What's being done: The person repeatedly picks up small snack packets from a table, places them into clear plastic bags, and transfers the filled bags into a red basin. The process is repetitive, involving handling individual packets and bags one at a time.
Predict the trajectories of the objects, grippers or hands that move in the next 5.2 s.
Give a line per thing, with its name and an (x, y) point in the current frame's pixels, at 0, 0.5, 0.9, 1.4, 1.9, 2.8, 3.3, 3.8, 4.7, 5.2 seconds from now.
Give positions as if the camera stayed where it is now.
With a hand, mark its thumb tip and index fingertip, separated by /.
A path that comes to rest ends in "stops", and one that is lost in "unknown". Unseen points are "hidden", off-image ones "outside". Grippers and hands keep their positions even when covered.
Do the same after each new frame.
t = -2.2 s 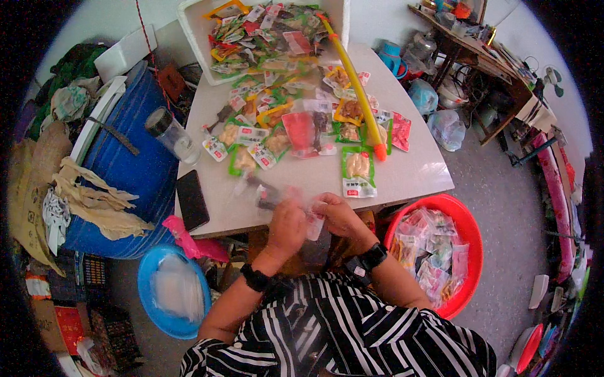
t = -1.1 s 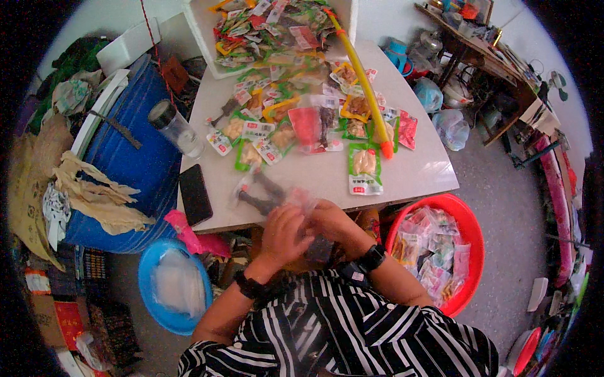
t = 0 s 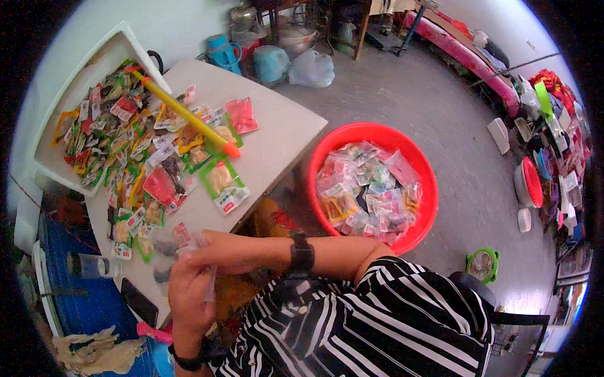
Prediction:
clear plastic bag with dark drumstick packets: (184, 254) (242, 193) (372, 163) (387, 209) (386, 215) hidden hidden hidden hidden hidden
clear plastic bag: hidden hidden hidden hidden hidden hidden (199, 367) (195, 366) (189, 281) (191, 262)
left hand: (209, 282)/(208, 265) (207, 284)/(198, 265) (218, 300)/(218, 293) (227, 300)/(226, 296) (226, 299)/(226, 297) (202, 362)/(198, 364) (213, 366)/(211, 368) (209, 370)/(209, 371) (174, 290)/(172, 290) (185, 263)/(186, 263)
right hand: (187, 262)/(180, 266) (264, 190)/(252, 183) (392, 169)/(385, 163) (387, 219)/(384, 220) (381, 233)/(378, 235) (286, 231)/(283, 229) (274, 236)/(272, 234) (272, 239)/(271, 236) (202, 263)/(200, 260) (188, 252)/(193, 254)

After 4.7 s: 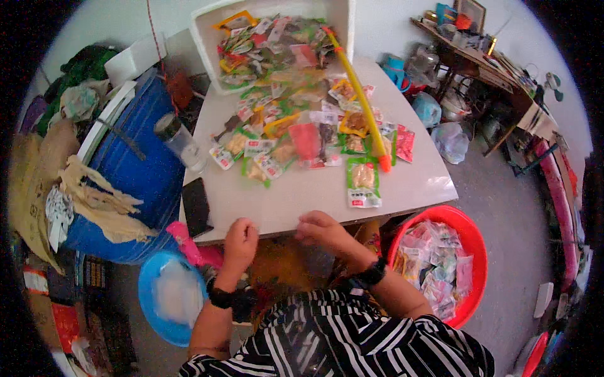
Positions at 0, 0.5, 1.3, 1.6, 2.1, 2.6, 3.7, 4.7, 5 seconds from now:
clear plastic bag: (269, 231) (282, 217) (287, 197) (288, 197) (285, 203) (292, 210) (289, 203) stops
large green snack packet: (363, 182) (363, 182) (355, 180) (339, 202) (344, 200) (326, 214) (290, 197) stops
green snack packet: (255, 168) (255, 168) (255, 168) (255, 168) (255, 168) (255, 168) (255, 169) (297, 187) (324, 236)
left hand: (252, 227)/(250, 225) (277, 215)/(277, 215) (289, 219)/(284, 206) (292, 218)/(289, 206) (300, 216)/(295, 209) (300, 212)/(295, 204) (271, 186)/(264, 176) (274, 179)/(276, 169) (304, 217)/(305, 209)
right hand: (303, 226)/(299, 223) (289, 208)/(291, 213) (337, 210)/(347, 190) (338, 229)/(333, 213) (363, 206)/(360, 201) (344, 214)/(339, 207) (335, 199)/(335, 195) (343, 192)/(343, 183) (344, 227)/(337, 223)

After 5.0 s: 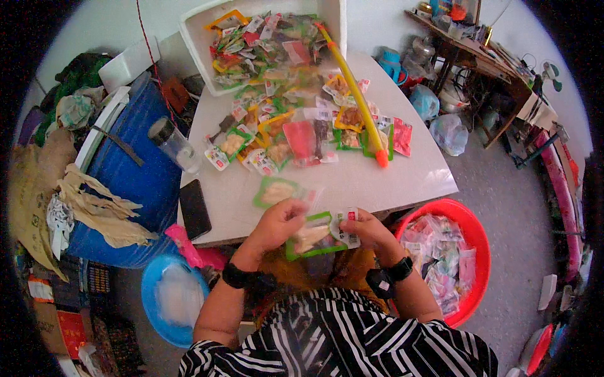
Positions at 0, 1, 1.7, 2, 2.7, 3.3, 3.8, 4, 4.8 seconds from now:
clear plastic bag: (281, 200) (278, 203) (278, 204) (279, 209) (289, 216) (285, 191) (337, 229) (340, 235) (437, 256)
large green snack packet: (283, 194) (283, 194) (283, 194) (283, 194) (289, 197) (278, 189) (314, 231) (318, 229) (435, 258)
green snack packet: (321, 235) (333, 217) (324, 214) (294, 216) (277, 215) (267, 202) (304, 240) (312, 244) (430, 270)
left hand: (299, 215)/(301, 208) (305, 217)/(300, 217) (309, 217)/(304, 219) (309, 225)/(305, 226) (309, 238)/(308, 215) (261, 181)/(265, 176) (269, 202)/(276, 196) (252, 206)/(260, 202) (273, 261)/(272, 259)
right hand: (341, 224)/(334, 220) (352, 220)/(345, 214) (341, 216)/(335, 213) (319, 218)/(315, 219) (326, 210)/(324, 209) (342, 201)/(340, 198) (335, 230)/(326, 219) (331, 237)/(327, 230) (439, 267)/(435, 264)

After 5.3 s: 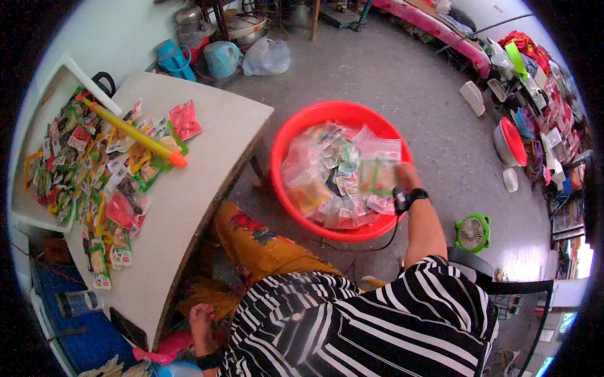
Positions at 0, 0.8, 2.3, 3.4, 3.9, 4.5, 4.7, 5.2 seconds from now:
clear plastic bag: (379, 170) hidden (366, 180) stops
clear plastic bag: hidden hidden (202, 373) (150, 274) (149, 268) (150, 266) (150, 267) (144, 264)
left hand: (205, 307)/(202, 305) (188, 352)/(185, 352) (218, 376)/(217, 376) (153, 270)/(156, 272) (155, 268)/(157, 265) (157, 270)/(158, 265) (157, 268)/(158, 264) (147, 277)/(134, 273)
right hand: (395, 168)/(391, 169) (293, 174)/(292, 171) (229, 240)/(226, 238) (153, 269)/(151, 261) (152, 260)/(150, 258) (152, 261)/(153, 256) (151, 261)/(152, 256) (154, 251)/(151, 246)

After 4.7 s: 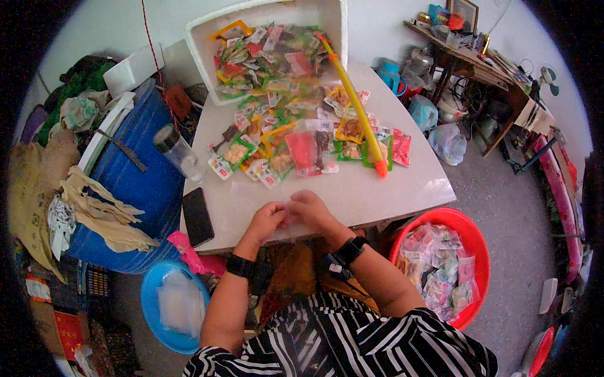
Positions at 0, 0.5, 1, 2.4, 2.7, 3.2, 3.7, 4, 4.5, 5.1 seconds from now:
dark drumstick packet: (323, 147) (323, 147) (320, 145) (305, 205) (306, 205) (329, 196) (321, 206) (310, 207) (285, 201) (273, 197)
left hand: (285, 212)/(288, 209) (272, 208)/(264, 195) (281, 214)/(275, 202) (284, 214)/(283, 205) (285, 214)/(284, 210) (282, 215)/(279, 213) (286, 214)/(282, 202) (294, 218)/(293, 205) (300, 222)/(299, 209) (256, 145)/(250, 141)
right hand: (290, 203)/(291, 200) (296, 199)/(296, 193) (302, 165)/(310, 153) (335, 211)/(332, 191) (331, 203)/(333, 202) (361, 201)/(363, 205) (351, 208)/(356, 215) (333, 201)/(337, 209) (312, 207)/(316, 211) (330, 205)/(330, 202)

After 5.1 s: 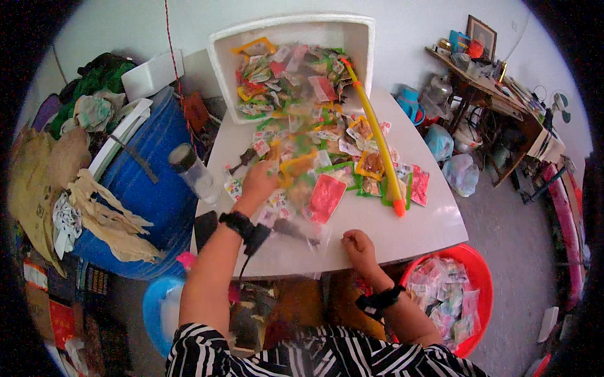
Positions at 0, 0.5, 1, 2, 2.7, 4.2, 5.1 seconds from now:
clear plastic bag: (297, 240) (297, 240) (297, 240) (295, 236) (298, 237) (294, 245) (344, 274)
dark drumstick packet: (291, 230) (291, 230) (291, 230) (291, 230) (291, 230) (294, 236) (347, 260)
dark drumstick packet: (247, 156) (252, 155) (251, 148) (359, 234) (351, 262) (282, 248) (346, 284)
left hand: (275, 174)/(269, 168) (263, 161)/(255, 154) (253, 145)/(249, 145) (319, 256)/(308, 243) (313, 255)/(309, 255) (314, 275)/(316, 265) (306, 299)/(305, 292)
right hand: (345, 240)/(346, 238) (344, 249)/(344, 246) (341, 246)/(343, 242) (383, 248)/(382, 245) (378, 271)/(376, 267) (333, 267)/(330, 265) (368, 281)/(363, 270)

